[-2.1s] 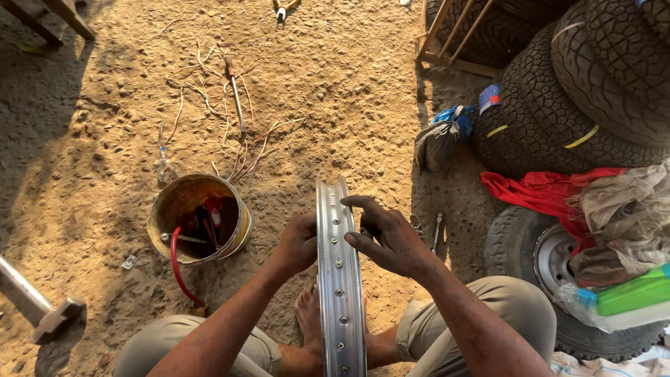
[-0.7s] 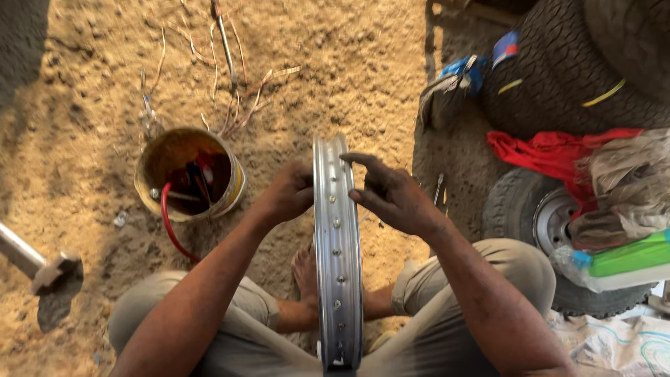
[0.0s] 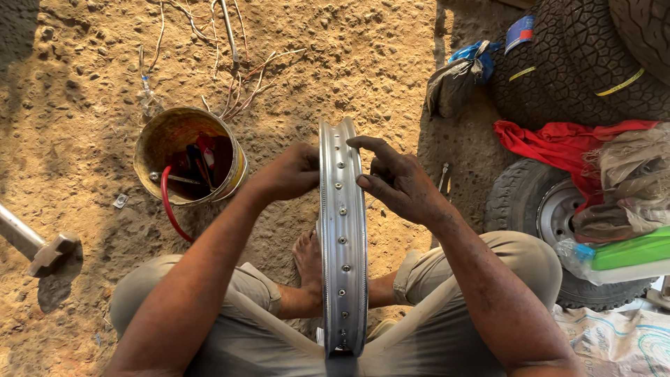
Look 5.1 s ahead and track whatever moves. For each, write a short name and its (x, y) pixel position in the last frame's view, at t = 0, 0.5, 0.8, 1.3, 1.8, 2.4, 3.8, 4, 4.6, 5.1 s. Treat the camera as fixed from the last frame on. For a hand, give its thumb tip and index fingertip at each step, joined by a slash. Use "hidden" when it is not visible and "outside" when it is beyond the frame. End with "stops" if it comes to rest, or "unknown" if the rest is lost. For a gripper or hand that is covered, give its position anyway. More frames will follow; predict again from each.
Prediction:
left hand: (339, 174)/(338, 180) (333, 171)/(332, 177) (346, 177)/(345, 180) (345, 177)/(346, 176) (342, 181)/(340, 181) (314, 145)/(293, 122) (334, 173)/(344, 178) (334, 179)/(344, 179) (336, 192)/(342, 201) (336, 199)/(344, 203)
right hand: (355, 181)/(353, 143) (354, 177)/(351, 143) (354, 176)/(351, 143) (340, 169)/(353, 167) (341, 169)/(348, 167) (337, 173)/(348, 170) (340, 172)/(345, 166) (340, 173)/(349, 168) (409, 181)/(414, 162) (406, 176)/(420, 177)

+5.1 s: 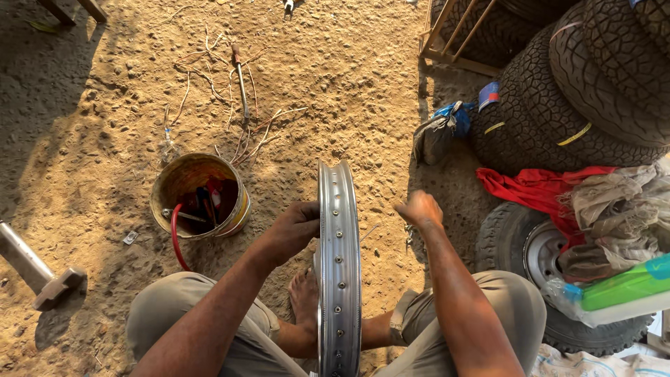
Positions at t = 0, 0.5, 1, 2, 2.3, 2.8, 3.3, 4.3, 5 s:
silver metal wheel rim: (339, 269) (342, 260) stops
left hand: (334, 223)/(341, 226) (340, 215)/(345, 212) (337, 218)/(344, 213) (339, 219)/(343, 205) (342, 218)/(345, 208) (341, 218)/(345, 210) (340, 218)/(345, 211) (341, 217)/(345, 206) (339, 216)/(346, 213)
right hand: (397, 209)/(410, 210) (360, 195)/(363, 192) (347, 215)/(343, 205) (347, 212)/(342, 207) stops

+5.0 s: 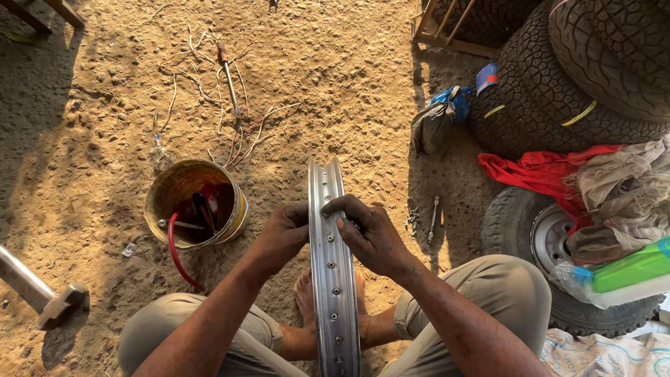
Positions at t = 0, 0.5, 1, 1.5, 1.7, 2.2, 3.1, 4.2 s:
left hand: (328, 224)/(335, 220) (326, 223)/(331, 217) (327, 227)/(331, 217) (319, 269)/(329, 251) (320, 264)/(331, 249) (327, 245)/(334, 243) (327, 216)/(330, 211) (326, 215)/(329, 207)
right hand: (336, 219)/(328, 213) (330, 221)/(329, 208) (328, 206)/(327, 198) (411, 207)/(414, 204) (414, 205)/(419, 203) (376, 361)/(363, 340) (364, 367)/(368, 349) (369, 324)/(360, 303)

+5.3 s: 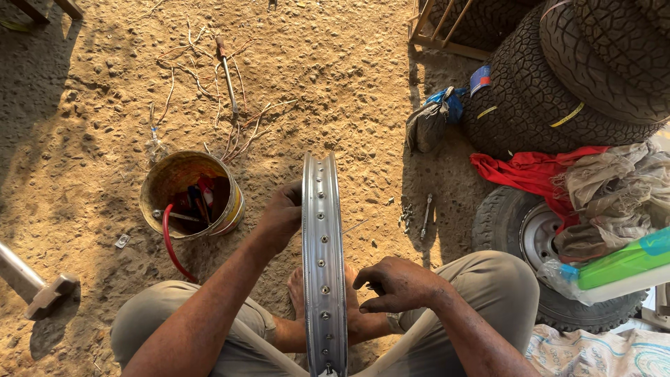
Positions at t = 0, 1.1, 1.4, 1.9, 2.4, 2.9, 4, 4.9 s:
left hand: (321, 207)/(323, 198) (325, 202)/(326, 195) (322, 204)/(326, 197) (321, 198)/(317, 187) (319, 229)/(326, 224) (323, 218)/(325, 216) (325, 208)/(322, 209) (318, 210)/(315, 213)
right hand: (367, 310)/(358, 287) (327, 207)/(331, 195) (315, 197)/(326, 192) (332, 183)/(341, 180) (402, 221)/(410, 219) (368, 232)/(382, 249) (373, 256)/(382, 274) (309, 193)/(324, 195)

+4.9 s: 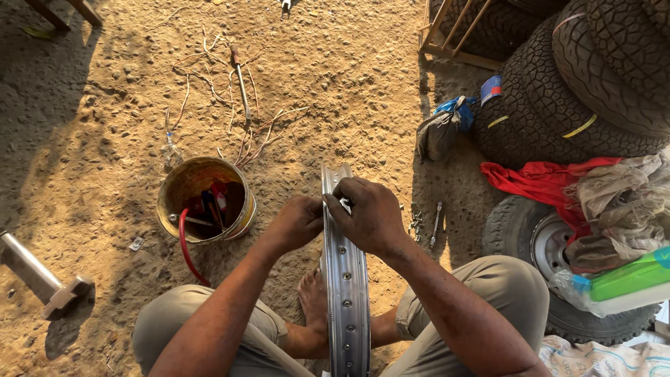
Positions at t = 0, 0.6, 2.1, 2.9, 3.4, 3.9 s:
silver metal wheel rim: (345, 271) (343, 273) (342, 273) (346, 273) (356, 249) (345, 251)
left hand: (333, 216)/(330, 219) (336, 217)/(328, 224) (335, 214)/(334, 217) (324, 192)/(313, 179) (352, 230)/(358, 224) (345, 225)/(349, 222)
right hand: (328, 200)/(342, 203) (332, 211)/(343, 206) (334, 211)/(342, 205) (369, 198)/(378, 192) (436, 205)/(442, 202) (411, 178)/(419, 179)

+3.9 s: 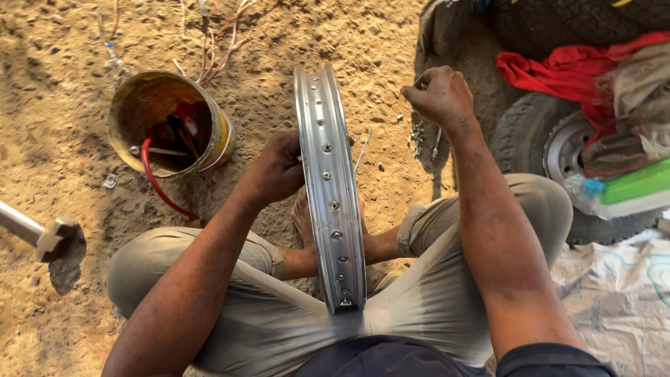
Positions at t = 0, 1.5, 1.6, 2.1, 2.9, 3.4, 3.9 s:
silver metal wheel rim: (330, 188) (332, 207) (335, 212) (337, 208) (338, 223) (337, 221) (333, 216)
left hand: (327, 158)/(332, 154) (321, 158)/(326, 155) (326, 161)/(329, 155) (330, 152)/(330, 158) (332, 141)/(334, 151) (330, 137)/(332, 139) (330, 136)/(332, 138)
right hand: (408, 93)/(418, 93) (390, 109)/(398, 102) (386, 112)/(395, 106) (357, 322)/(352, 299) (360, 304)/(363, 293) (374, 229)/(367, 220) (352, 139)/(359, 144)

